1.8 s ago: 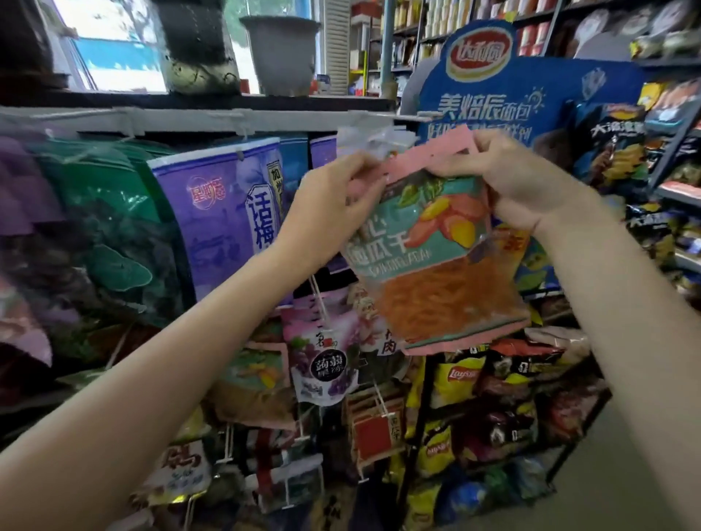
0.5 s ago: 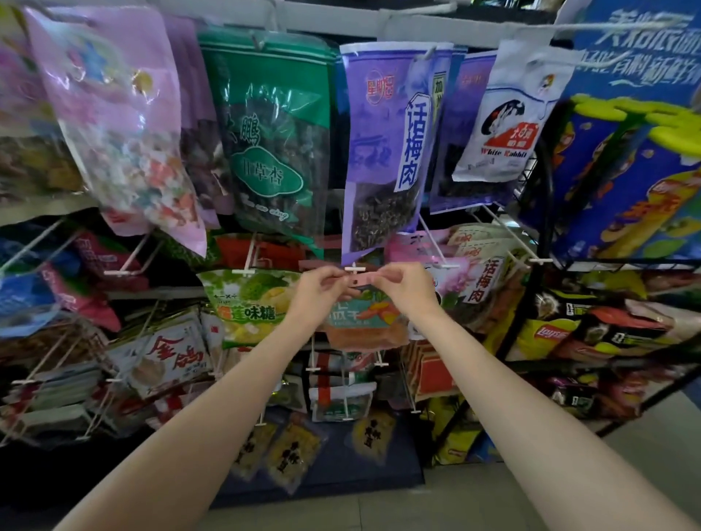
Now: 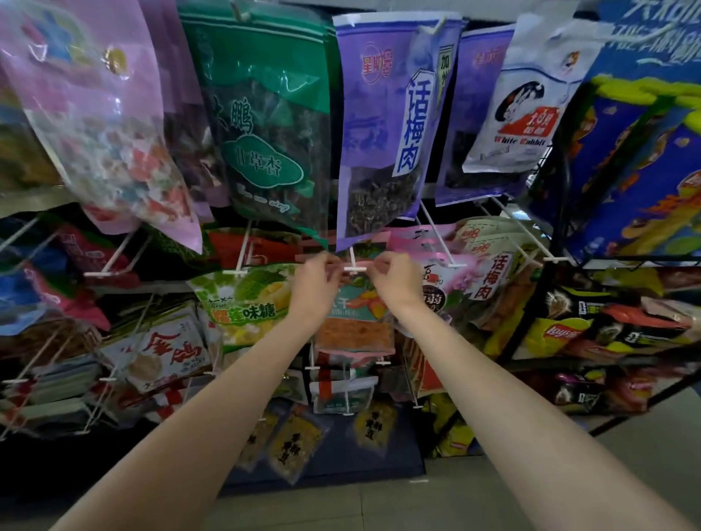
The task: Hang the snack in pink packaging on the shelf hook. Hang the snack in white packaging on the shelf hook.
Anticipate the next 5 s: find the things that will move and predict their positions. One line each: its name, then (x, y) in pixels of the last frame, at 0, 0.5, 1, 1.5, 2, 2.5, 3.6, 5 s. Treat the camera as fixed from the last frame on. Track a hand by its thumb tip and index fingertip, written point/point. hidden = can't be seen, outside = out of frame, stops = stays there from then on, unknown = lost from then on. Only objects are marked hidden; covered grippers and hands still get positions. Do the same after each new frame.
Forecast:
white White Rabbit candy bag: (529, 99) (529, 99) (525, 97) (692, 123) (36, 294) outside outside hidden
left hand: (333, 271)/(338, 263) (422, 221)/(435, 210) (505, 132)/(510, 98) (585, 81)/(597, 56) outside unknown
right hand: (368, 263)/(370, 263) (515, 172)/(502, 153) (546, 87)/(560, 86) outside outside unknown

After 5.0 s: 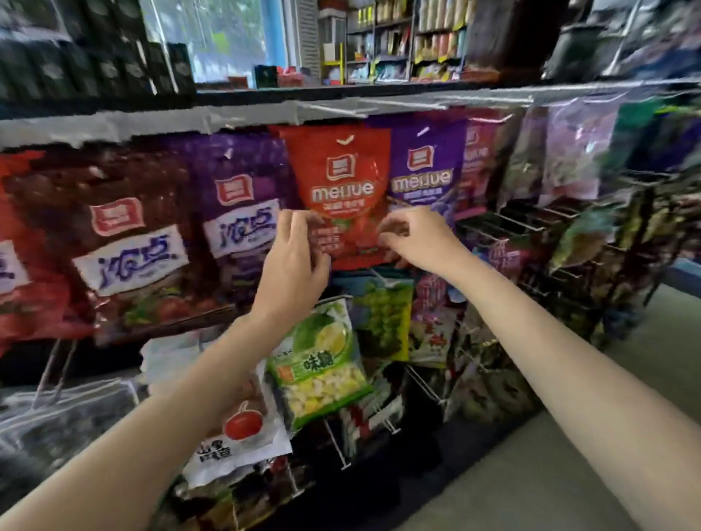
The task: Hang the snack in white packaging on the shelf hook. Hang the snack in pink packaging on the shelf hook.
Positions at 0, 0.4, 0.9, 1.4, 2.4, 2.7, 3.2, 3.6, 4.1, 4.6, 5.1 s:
pink and teal dried sweet potato bag: (586, 236) (586, 236) (586, 236) (592, 235) (592, 233) (601, 228) (612, 222) stops
purple dried plum bag: (630, 135) (630, 135) (630, 135) (630, 135) (630, 135) (630, 135) (630, 135) (630, 135) (623, 136) (691, 119) (696, 143)
left hand: (317, 247)/(317, 224) (563, 245)/(554, 231) (636, 209)/(637, 197) (637, 207)/(621, 210) (617, 215)/(604, 212) (618, 215)/(601, 207) (638, 197)/(634, 193) (642, 165)/(629, 157) (652, 133)/(641, 121) (697, 116)/outside outside/(700, 104)
right hand: (380, 233)/(374, 236) (620, 233)/(613, 237) (664, 226)/(657, 226) (651, 209)/(635, 202) (625, 209)/(608, 202) (627, 208)/(608, 198) (662, 175)/(650, 170) (640, 145)/(634, 129) (639, 97)/(631, 93) outside outside

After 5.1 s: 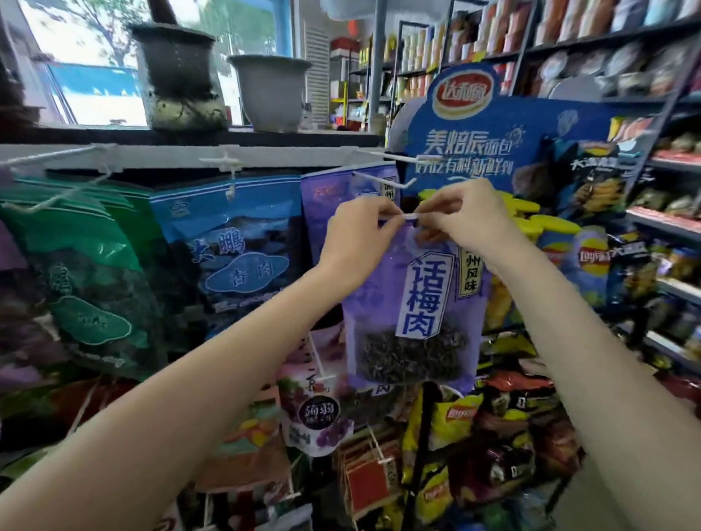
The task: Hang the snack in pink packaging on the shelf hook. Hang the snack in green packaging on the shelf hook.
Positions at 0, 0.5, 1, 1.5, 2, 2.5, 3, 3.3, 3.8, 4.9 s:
purple dried plum bag: (416, 301) (397, 263) (357, 232) stops
green durian candy bag: (87, 475) (87, 475) (87, 475) (87, 475) (82, 489) (82, 504) outside outside outside (76, 504)
red strawberry candy bag: (96, 408) (96, 408) (96, 408) (96, 408) (96, 408) (96, 408) (96, 408) (92, 430) (77, 457) (177, 522)
left hand: (400, 212)/(401, 216) (367, 174)/(371, 173) (315, 286)/(320, 265) (35, 475)/(65, 467) outside/(20, 471) (7, 502)/(39, 450) (52, 481)/(51, 496) (12, 497)/(14, 509) (7, 500)/(6, 514) (78, 445)/(86, 435)
right hand: (418, 220)/(415, 217) (403, 175)/(399, 174) (379, 233)/(377, 210) (151, 433)/(125, 426) (121, 458)/(125, 434) (114, 478)/(98, 459) (114, 448)/(70, 479) (126, 431)/(126, 401) (108, 433)/(103, 428) (197, 461)/(195, 462)

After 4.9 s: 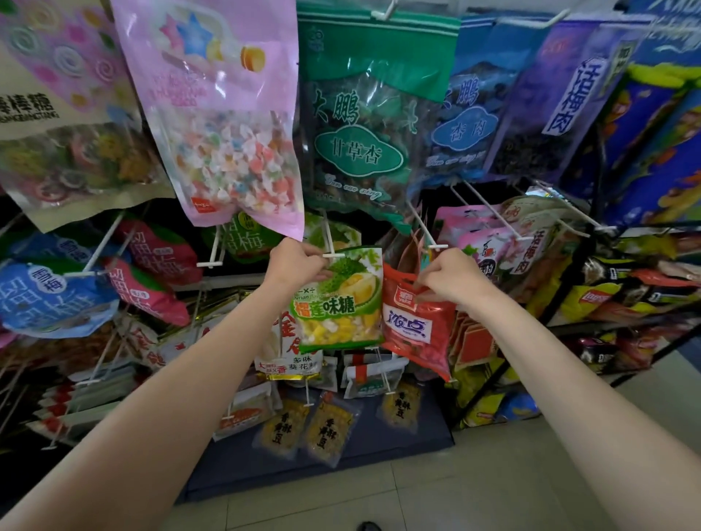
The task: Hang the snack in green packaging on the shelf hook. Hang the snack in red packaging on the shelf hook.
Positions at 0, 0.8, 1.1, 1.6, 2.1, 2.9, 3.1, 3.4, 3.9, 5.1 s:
green durian candy bag: (337, 300) (318, 285) stops
red strawberry candy bag: (416, 322) (304, 353) (82, 374) outside outside outside hidden hidden outside hidden
left hand: (321, 262)/(325, 256) (284, 312)/(284, 308) (24, 296)/(39, 296) outside outside unknown
right hand: (422, 285)/(416, 287) (298, 299)/(302, 314) outside/(35, 274) outside outside unknown

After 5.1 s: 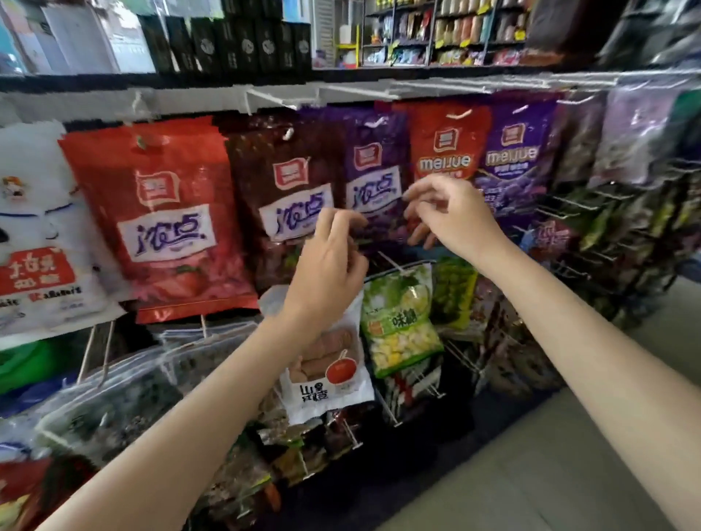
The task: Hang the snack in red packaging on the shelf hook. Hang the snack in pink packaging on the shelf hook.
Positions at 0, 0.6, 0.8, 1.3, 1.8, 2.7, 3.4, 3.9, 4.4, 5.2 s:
light pink star candy bag: (633, 134) (633, 134) (633, 134) (633, 134) (633, 134) (633, 134) (633, 134) (633, 134) (633, 134) (617, 137)
left hand: (353, 246)/(361, 223) (584, 282)/(577, 272) (627, 274)/(619, 266) (670, 206)/(669, 196) (696, 156)/(698, 144) (642, 210)/(637, 205) (678, 190)/(668, 192) (693, 181)/(687, 176) outside/(699, 155) (640, 151)/(634, 132)
right hand: (419, 199)/(404, 200) (662, 269)/(645, 259) outside/(687, 249) outside/(697, 196) outside (658, 167)/(650, 163) (672, 178)/(660, 182) (698, 178)/(684, 175) outside (660, 126)/(666, 136)

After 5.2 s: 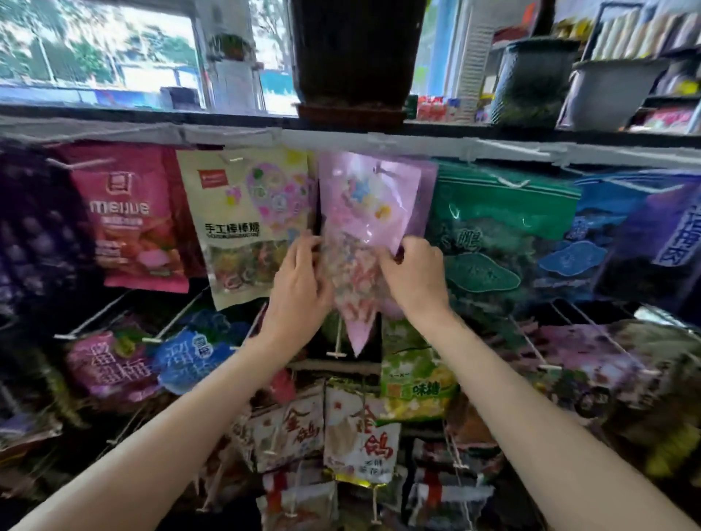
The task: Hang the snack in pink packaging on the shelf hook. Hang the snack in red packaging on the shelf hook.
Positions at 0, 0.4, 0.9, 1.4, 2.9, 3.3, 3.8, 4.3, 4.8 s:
light pink star candy bag: (361, 243) (353, 219) (373, 238) (396, 243) (396, 243) (396, 243) hidden hidden hidden
pink Meijue gummy bag: (126, 217) (126, 217) (126, 217) (126, 217) (129, 211) (143, 214) (143, 214) hidden hidden
left hand: (326, 276)/(319, 240) (317, 286)/(318, 248) (283, 285)/(277, 253) (178, 279)/(183, 261) (91, 272)/(109, 241) outside outside outside outside
right hand: (380, 241)/(387, 263) (321, 268)/(340, 261) (373, 234)/(383, 205) (221, 238)/(221, 194) (104, 258)/(130, 226) (1, 238)/(23, 208) outside outside outside

